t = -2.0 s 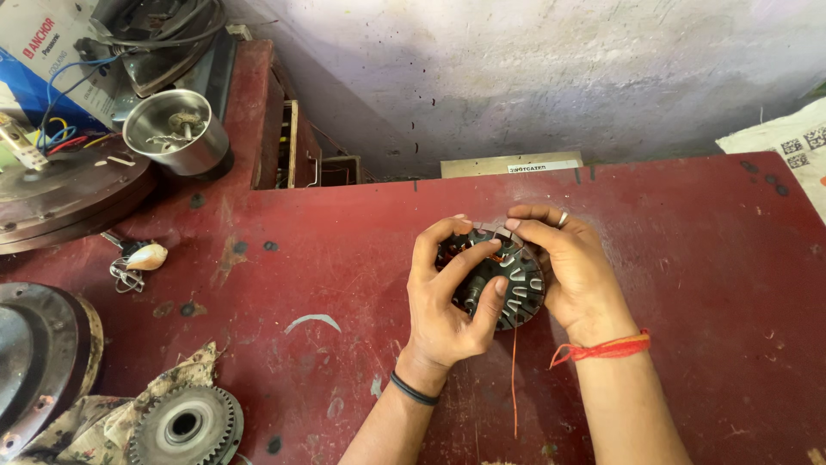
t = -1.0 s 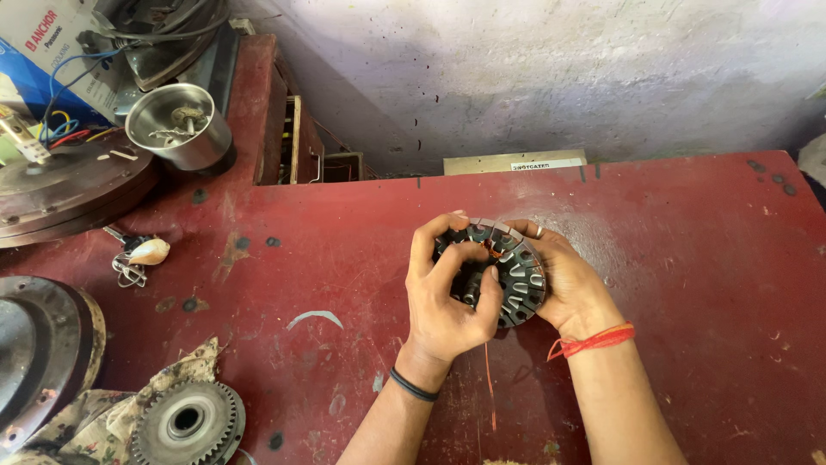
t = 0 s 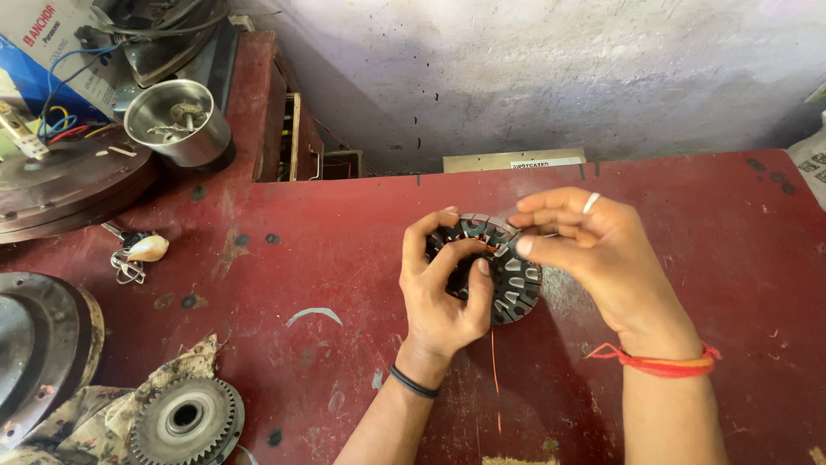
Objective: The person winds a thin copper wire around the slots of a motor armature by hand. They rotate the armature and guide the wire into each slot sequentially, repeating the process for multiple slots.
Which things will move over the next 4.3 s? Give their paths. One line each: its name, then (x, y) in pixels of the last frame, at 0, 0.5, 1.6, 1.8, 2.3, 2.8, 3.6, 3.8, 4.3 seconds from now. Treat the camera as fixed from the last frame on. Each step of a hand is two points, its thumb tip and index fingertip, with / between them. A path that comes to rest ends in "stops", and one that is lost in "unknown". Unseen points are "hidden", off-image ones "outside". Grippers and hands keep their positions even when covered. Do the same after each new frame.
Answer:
round black slotted motor armature: (484, 269) (484, 268) (494, 275) (493, 273) (475, 272) (471, 272) stops
thin copper wire: (493, 349) (491, 352) (485, 360) (496, 354) (522, 348) (487, 356) (430, 316) (429, 308) (423, 325)
left hand: (479, 265)/(481, 248) (480, 267)/(476, 258) (472, 276)/(468, 281) (456, 263)/(446, 237) (435, 227)/(437, 205) (430, 235)/(450, 211) (467, 250)/(458, 212) (466, 248)/(457, 209) (471, 248)/(461, 220)
right hand: (532, 247)/(527, 210) (490, 250)/(491, 207) (517, 241)/(507, 241) (511, 250)/(505, 238) (504, 271)/(521, 224) (487, 272)/(516, 271) (430, 414)/(433, 410) (395, 423)/(418, 423) outside/(387, 464)

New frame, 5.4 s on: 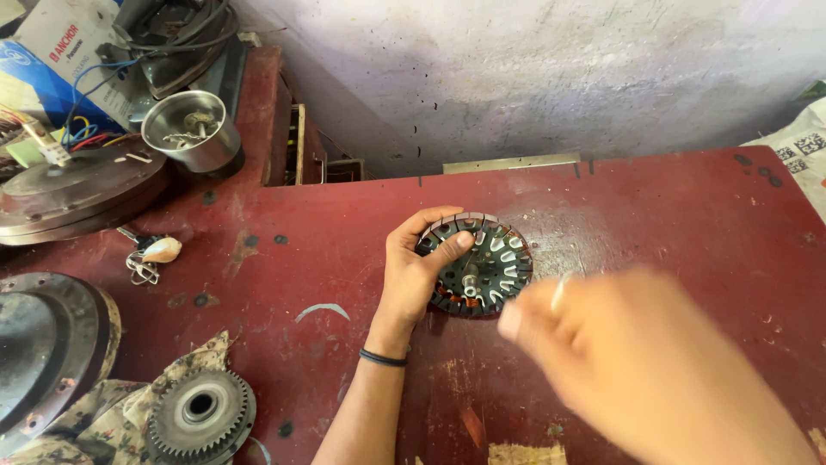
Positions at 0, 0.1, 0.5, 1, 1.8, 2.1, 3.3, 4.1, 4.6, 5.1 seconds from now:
round black slotted motor armature: (474, 265) (475, 266) (470, 267) (486, 266) stops
thin copper wire: (462, 394) (466, 378) (486, 323) (532, 363) (507, 360) (517, 358) (461, 305) (454, 353) stops
left hand: (469, 239)/(464, 216) (461, 236)/(466, 216) (481, 248)/(473, 219) (475, 235)/(481, 217) (487, 233)/(481, 207) (480, 235)/(484, 208) (487, 249)/(481, 221) (462, 230)/(480, 220) (471, 231)/(483, 222) (486, 243)/(481, 228)
right hand: (503, 329)/(533, 348) (504, 259)/(532, 273) (491, 267)/(493, 271) (513, 208)/(516, 205) (517, 237)/(517, 206) (508, 241)/(512, 231) (429, 433)/(424, 421) (515, 245)/(509, 225) (510, 240)/(505, 227) (507, 238)/(504, 228)

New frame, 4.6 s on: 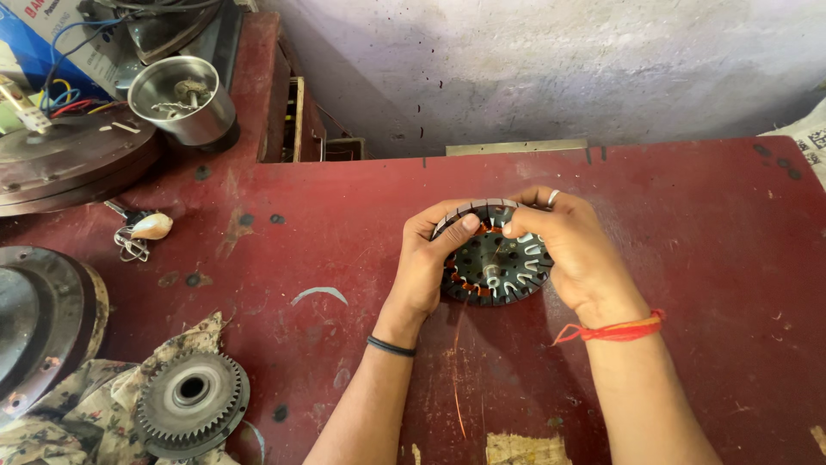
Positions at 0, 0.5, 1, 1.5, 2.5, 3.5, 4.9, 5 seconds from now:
round black slotted motor armature: (493, 253) (489, 253) (491, 251) (494, 237) (495, 229) (501, 252) (475, 253) (475, 255)
thin copper wire: (457, 342) (459, 339) (461, 341) (402, 392) (441, 375) (506, 307) (510, 303) (517, 306)
left hand: (474, 217)/(487, 209) (489, 230)/(484, 215) (449, 207)/(472, 186) (447, 210)/(478, 201) (483, 244)/(502, 220) (489, 225)/(488, 199) (436, 200)/(469, 201) (440, 203)/(471, 202)
right hand: (513, 228)/(508, 214) (511, 226)/(507, 215) (512, 254)/(505, 228) (427, 312)/(421, 317) (480, 281)/(473, 278) (528, 228)/(514, 186) (479, 235)/(481, 184) (487, 238)/(492, 185)

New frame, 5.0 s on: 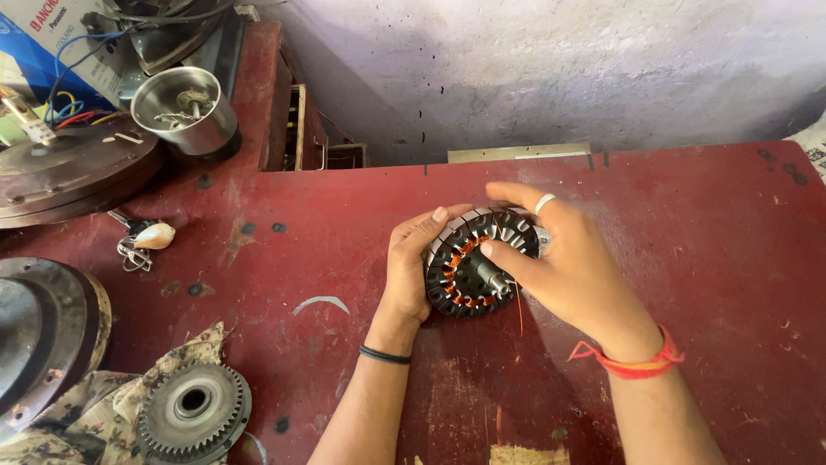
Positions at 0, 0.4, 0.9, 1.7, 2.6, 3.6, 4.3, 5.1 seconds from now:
thin copper wire: (520, 314) (549, 335) (560, 386) (461, 283) (447, 301) (445, 297) (451, 293) (452, 294)
left hand: (441, 210)/(472, 208) (450, 212)/(467, 230) (450, 218)/(472, 234) (461, 222)/(475, 211) (479, 229)/(483, 213) (491, 235)/(485, 220) stops
right hand: (489, 245)/(494, 191) (534, 243)/(523, 229) (524, 271)/(517, 260) (437, 387)/(441, 378) (513, 223)/(500, 216) (508, 225)/(499, 221) (509, 239)/(506, 201) (502, 238)/(505, 204)

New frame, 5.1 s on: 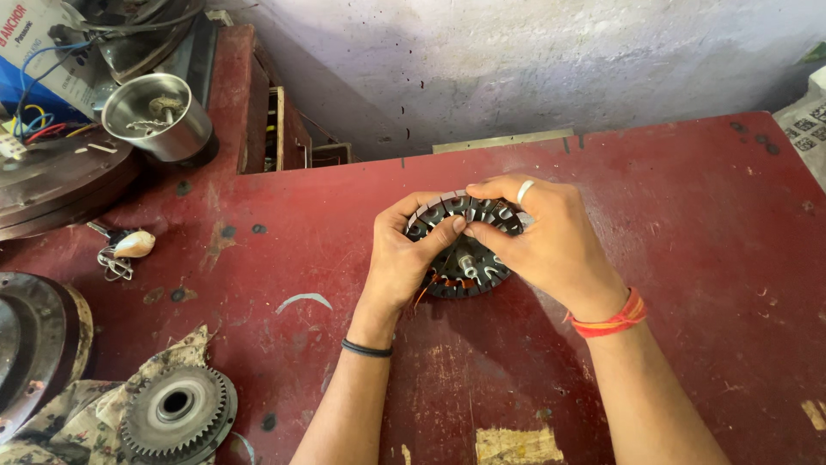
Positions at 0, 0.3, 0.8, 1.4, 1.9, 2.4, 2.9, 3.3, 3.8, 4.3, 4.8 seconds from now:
round black slotted motor armature: (462, 247) (462, 246) (457, 246) (467, 247) (465, 248) (460, 243) (474, 247) stops
thin copper wire: (430, 283) (430, 282) (427, 288) (426, 294) (463, 230) (453, 264) (487, 273) (510, 314) (493, 333) (488, 330) (486, 330)
left hand: (460, 221)/(459, 207) (460, 221)/(459, 208) (443, 213)/(452, 207) (463, 227)/(455, 206) (456, 217)/(451, 201) (433, 210)/(442, 188) (444, 228)/(482, 214) (447, 229)/(479, 232) (451, 222)/(469, 190) (447, 223)/(465, 184) (474, 211)/(461, 183)
right hand: (475, 223)/(476, 190) (476, 226)/(476, 190) (474, 244)/(458, 227) outside/(364, 461) (469, 236)/(473, 225) (452, 264)/(473, 263) (486, 275)/(491, 260) (494, 256)/(487, 247) (490, 196)/(480, 168) (486, 212)/(483, 174) (480, 219)/(480, 181)

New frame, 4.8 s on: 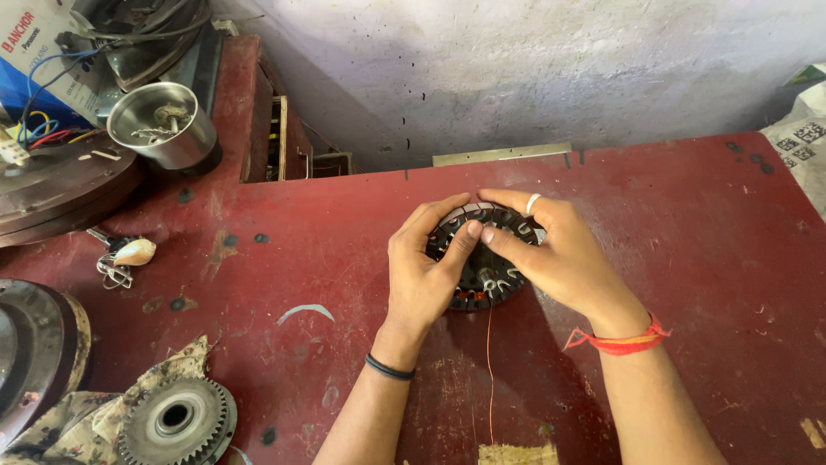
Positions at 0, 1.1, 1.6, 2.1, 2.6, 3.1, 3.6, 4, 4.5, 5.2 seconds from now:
thin copper wire: (489, 342) (499, 344) (502, 344) (502, 346) (496, 377) (461, 280) (464, 288) (461, 294) (462, 292) (468, 286)
left hand: (479, 224)/(467, 196) (451, 226)/(471, 227) (449, 233)/(472, 222) (459, 237)/(472, 223) (456, 235)/(471, 231) (468, 236)/(469, 205) (468, 235)/(474, 218) (472, 235)/(478, 219) (481, 238)/(473, 222) (480, 243)/(473, 225)
right hand: (485, 232)/(485, 194) (503, 254)/(497, 245) (509, 252)/(502, 243) (505, 253)/(497, 244) (505, 306)/(501, 304) (419, 431)/(436, 426) (500, 232)/(496, 211) (495, 228)/(493, 220) (505, 233)/(494, 223) (500, 229)/(508, 211)

